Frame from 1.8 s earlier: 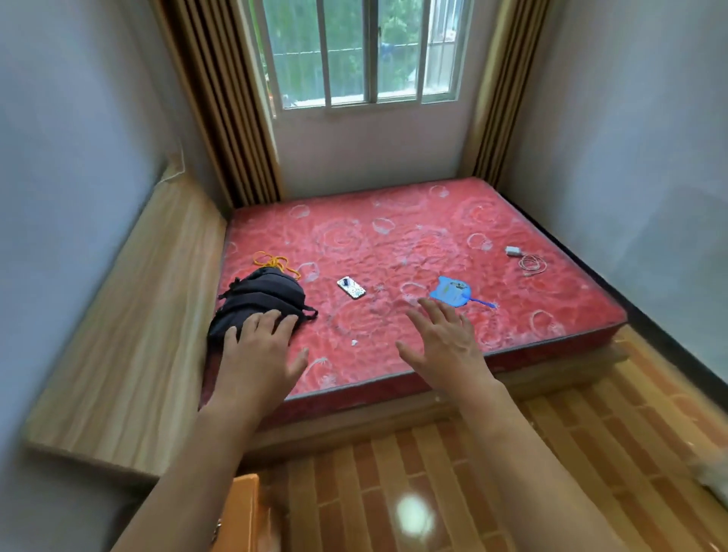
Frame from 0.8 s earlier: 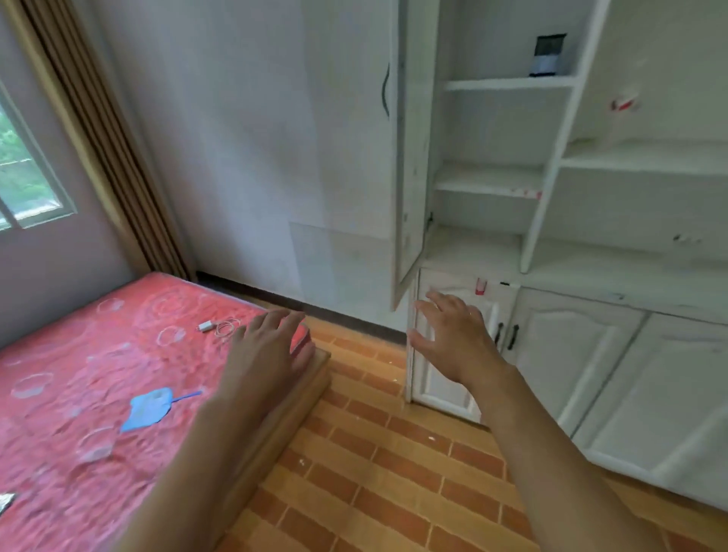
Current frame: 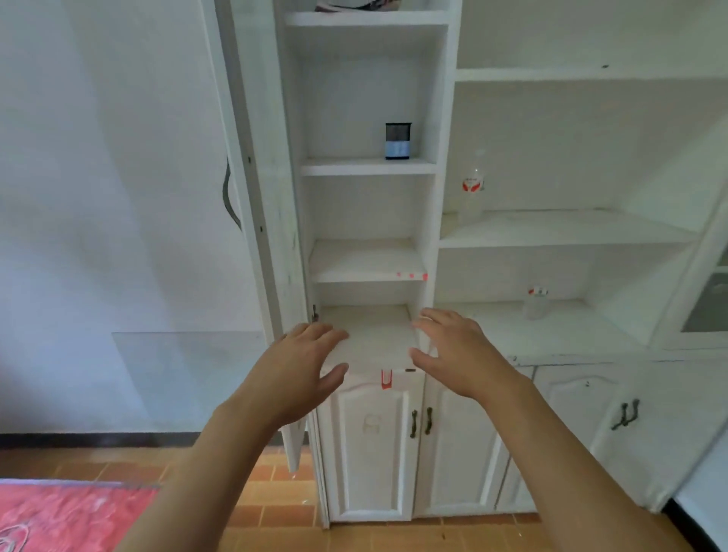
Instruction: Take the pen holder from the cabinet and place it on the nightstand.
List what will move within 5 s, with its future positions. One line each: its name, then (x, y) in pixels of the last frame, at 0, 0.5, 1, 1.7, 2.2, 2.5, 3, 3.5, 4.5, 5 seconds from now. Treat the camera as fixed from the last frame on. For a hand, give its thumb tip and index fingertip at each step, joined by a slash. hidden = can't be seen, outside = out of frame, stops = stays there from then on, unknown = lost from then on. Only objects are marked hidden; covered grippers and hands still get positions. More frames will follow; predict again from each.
left hand: (346, 359)/(346, 326) (390, 284)/(388, 262) (399, 209)/(394, 195) (375, 172)/(369, 162) (373, 171)/(369, 162) (372, 171)/(369, 160) (371, 172)/(369, 161) (371, 172)/(371, 163) (368, 172)/(369, 163) (369, 182)/(366, 167)
right hand: (412, 347)/(413, 318) (431, 281)/(431, 261) (435, 209)/(429, 192) (392, 149)/(387, 138) (386, 136)/(386, 119) (394, 138)/(390, 123) (382, 133)/(388, 125) (381, 122)/(387, 122) (387, 135)/(396, 122) (396, 135)/(404, 122)

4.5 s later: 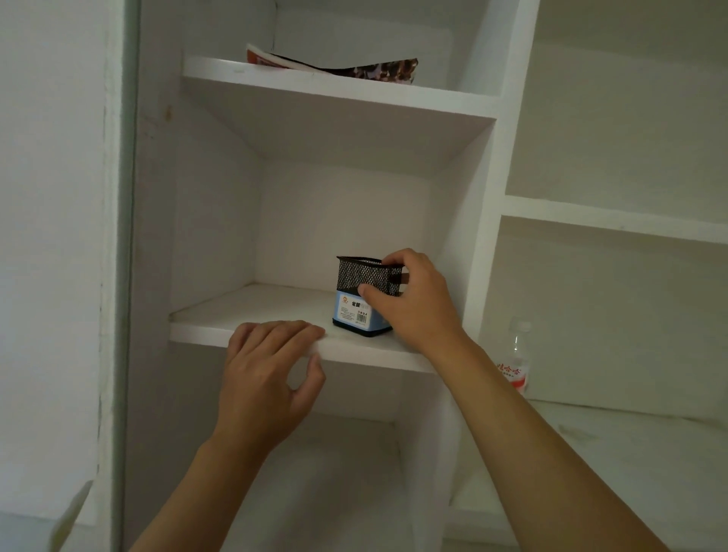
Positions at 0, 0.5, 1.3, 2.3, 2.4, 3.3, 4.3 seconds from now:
black mesh pen holder with blue label: (366, 296) (371, 307) outside hidden hidden hidden hidden
left hand: (312, 353)/(319, 334) (305, 383)/(308, 342) outside unknown
right hand: (363, 285)/(384, 263) (375, 297)/(395, 272) outside unknown

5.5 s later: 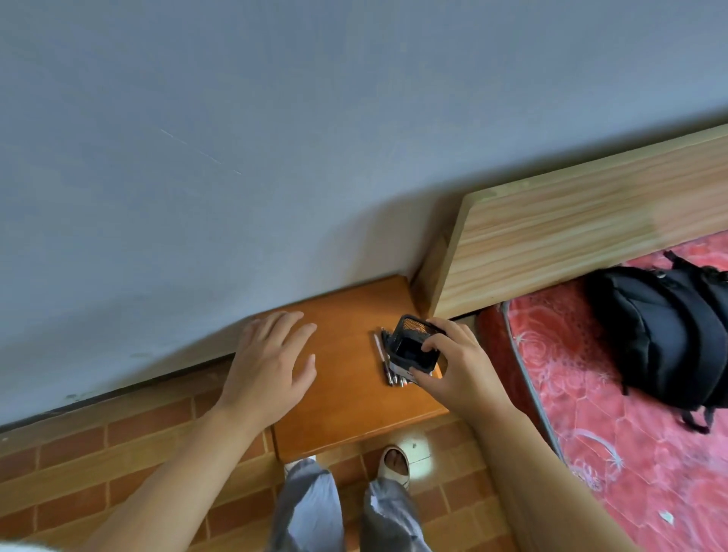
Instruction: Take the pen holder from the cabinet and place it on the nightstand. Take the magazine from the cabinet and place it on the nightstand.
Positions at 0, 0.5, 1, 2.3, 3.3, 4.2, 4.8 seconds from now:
black mesh pen holder with blue label: (413, 347) (390, 312) (383, 303) (382, 309) stops
left hand: (312, 356)/(312, 330) (332, 340)/(333, 321) (314, 339)/(315, 321) (302, 349)/(302, 333) (296, 355)/(292, 333) (153, 543)/(120, 469) unknown
right hand: (413, 373)/(425, 356) (386, 327)/(396, 306) (376, 316)/(389, 303) (399, 323)/(389, 316) (411, 358)/(412, 334) (357, 447)/(370, 354) outside

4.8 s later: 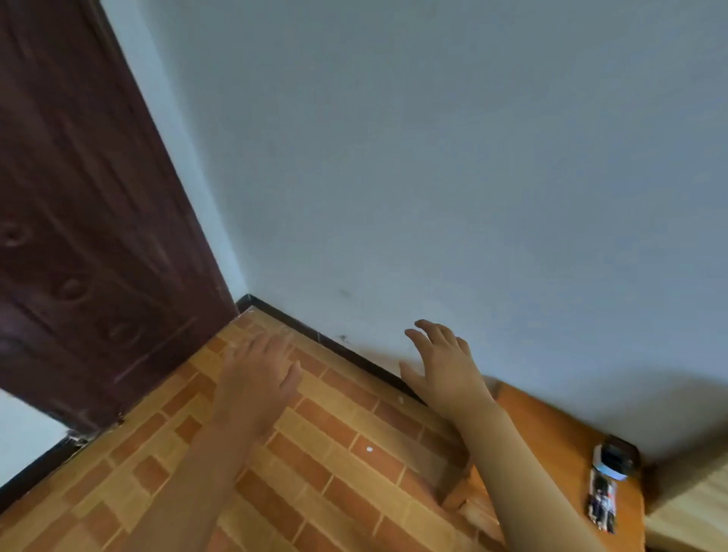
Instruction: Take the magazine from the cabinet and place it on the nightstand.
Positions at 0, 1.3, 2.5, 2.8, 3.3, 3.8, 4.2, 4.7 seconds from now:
right hand: (403, 360)/(408, 332) outside unknown

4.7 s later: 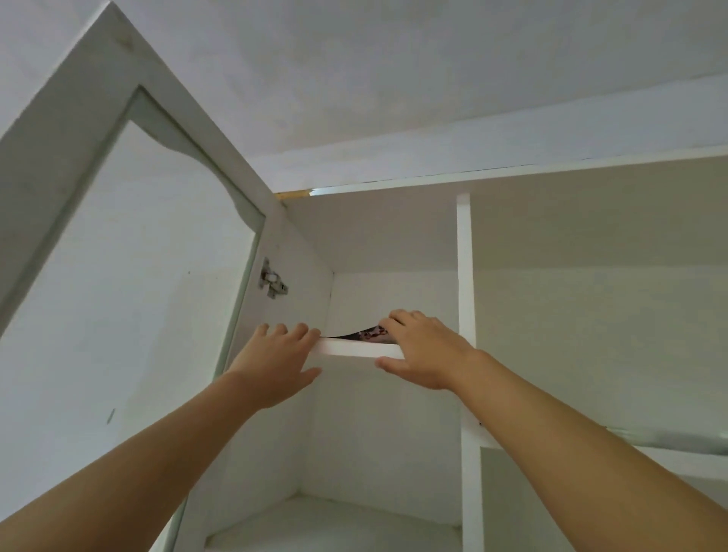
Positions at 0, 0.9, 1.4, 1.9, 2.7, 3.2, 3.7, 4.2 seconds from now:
magazine with red Chinese title: (358, 335) (357, 342) (349, 337) (361, 346) (361, 340) (348, 348) (341, 354) (350, 423)
left hand: (321, 365)/(315, 333) (325, 365)/(314, 336) (319, 338)/(305, 324) (324, 340)/(315, 343) (327, 364)/(309, 364) (315, 378)/(299, 364) (309, 386)/(301, 361) (311, 494)/(293, 429)
right hand: (377, 358)/(383, 324) (376, 359)/(386, 356) (412, 342)/(407, 354) (398, 341)/(407, 365) (394, 370)/(410, 347) (383, 378)/(395, 341) (370, 379)/(384, 335) (389, 492)/(401, 409)

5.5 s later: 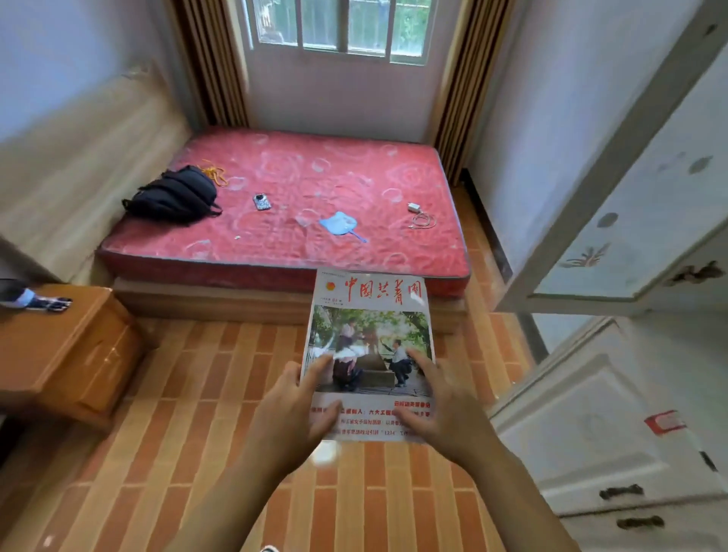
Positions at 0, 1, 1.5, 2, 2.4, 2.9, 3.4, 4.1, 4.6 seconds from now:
magazine with red Chinese title: (370, 351) (87, 287) outside outside outside outside outside (1, 333) (3, 335)
left hand: (340, 402)/(327, 355) (69, 323)/(41, 310) outside outside outside outside outside (6, 352)/outside (16, 353)/(4, 348)
right hand: (394, 409)/(408, 346) (116, 298)/(113, 255) (31, 280)/(17, 248) outside outside outside outside (30, 319)/(25, 314) (36, 326)/(21, 320)

